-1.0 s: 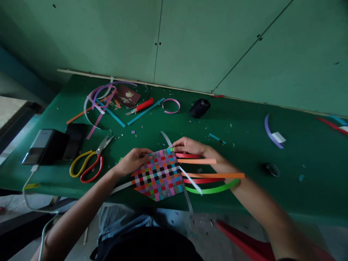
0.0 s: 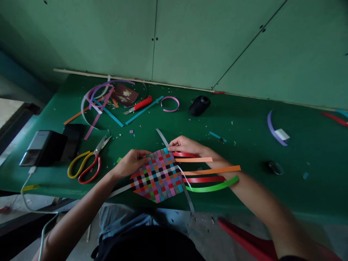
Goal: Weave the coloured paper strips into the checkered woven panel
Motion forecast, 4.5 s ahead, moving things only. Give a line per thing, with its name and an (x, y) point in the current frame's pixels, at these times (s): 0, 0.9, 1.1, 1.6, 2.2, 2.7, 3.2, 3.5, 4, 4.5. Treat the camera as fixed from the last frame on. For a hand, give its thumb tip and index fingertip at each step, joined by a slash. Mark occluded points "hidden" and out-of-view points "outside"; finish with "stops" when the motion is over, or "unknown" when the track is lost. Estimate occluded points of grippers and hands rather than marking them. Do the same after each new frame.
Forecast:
multicoloured checkered woven panel: (158, 175) (159, 174) (159, 175) (160, 175) (160, 174) (159, 175) (160, 175) (159, 175) (161, 170) (160, 163)
left hand: (153, 158)/(156, 156) (151, 160)/(152, 154) (151, 161)/(153, 154) (152, 162)/(154, 157) (151, 161)/(154, 156) (151, 161)/(154, 156) (151, 161)/(154, 156) (151, 161)/(154, 157) (147, 158)/(145, 165) (143, 163)/(141, 171)

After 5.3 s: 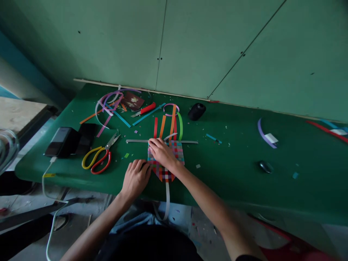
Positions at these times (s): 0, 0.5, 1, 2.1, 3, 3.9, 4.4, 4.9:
left hand: (149, 167)/(151, 163) (149, 161)/(152, 156) (150, 158)/(152, 157) (149, 154)/(151, 152) (150, 146)/(152, 140) (150, 152)/(151, 144) (150, 157)/(151, 144) (151, 162)/(151, 143)
right hand: (150, 147)/(143, 141) (152, 148)/(144, 141) (153, 147)/(146, 140) (153, 147)/(146, 143) (152, 147)/(149, 142) (151, 149)/(148, 145) stops

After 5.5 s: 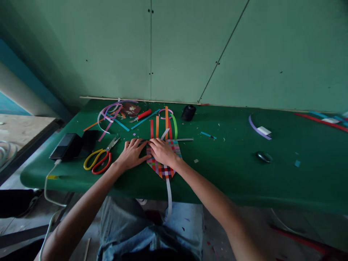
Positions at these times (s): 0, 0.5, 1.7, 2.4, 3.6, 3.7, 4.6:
left hand: (150, 154)/(149, 142) (149, 150)/(149, 142) (149, 151)/(153, 143) (145, 141)/(152, 135) (148, 169)/(157, 163) (148, 168)/(156, 163) (145, 160)/(155, 153)
right hand: (150, 148)/(146, 145) (155, 147)/(148, 143) (164, 149)/(160, 153) (161, 151)/(157, 151) (152, 148)/(150, 144) stops

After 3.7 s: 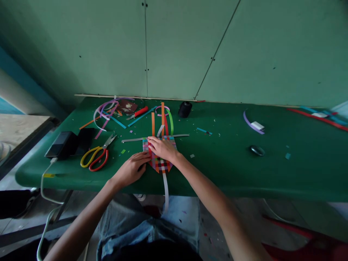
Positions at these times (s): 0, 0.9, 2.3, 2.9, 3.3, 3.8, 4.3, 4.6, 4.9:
left hand: (145, 164)/(153, 159) (142, 156)/(152, 149) (146, 159)/(153, 157) (151, 157)/(154, 155) (149, 153)/(153, 151) (150, 152)/(153, 152) (148, 153)/(149, 151) stops
right hand: (149, 145)/(147, 140) (152, 145)/(147, 139) (150, 146)/(146, 139) (151, 146)/(146, 140) (151, 146)/(146, 140) (153, 147)/(147, 140) (153, 150)/(146, 141) (151, 155)/(146, 143) (151, 155)/(147, 142)

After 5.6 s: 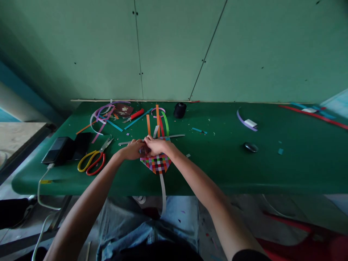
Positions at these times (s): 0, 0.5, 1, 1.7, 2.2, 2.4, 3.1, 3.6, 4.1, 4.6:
multicoloured checkered woven panel: (156, 154) (156, 154) (156, 154) (156, 161) (155, 162) (156, 163) (156, 164) (157, 169) stops
scissors with red and yellow handles: (96, 157) (96, 157) (96, 157) (96, 157) (95, 158) (100, 155) (115, 180) (131, 181) (137, 173) (137, 173)
left hand: (146, 156)/(146, 152) (145, 157)/(146, 154) (144, 157)/(146, 151) (144, 170)/(145, 154) (106, 163)/(106, 155) (96, 163)/(94, 156) (117, 188)/(116, 182) (128, 189)/(126, 186) (136, 178)/(131, 176) (135, 178)/(130, 173)

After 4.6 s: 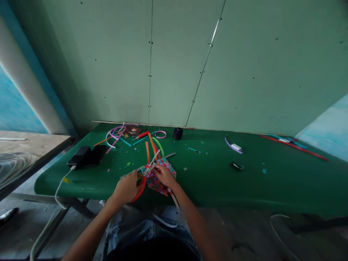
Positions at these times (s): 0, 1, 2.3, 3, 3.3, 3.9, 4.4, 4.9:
scissors with red and yellow handles: (141, 181) (139, 182) (139, 182) (108, 180) (139, 183) (147, 176) (149, 175) (147, 177)
left hand: (141, 182)/(137, 178) (139, 183)/(136, 181) (139, 183)/(135, 181) (109, 180)/(105, 181) (137, 185)/(133, 180) (147, 177)/(141, 173) (148, 176)/(142, 172) (145, 177)/(141, 175)

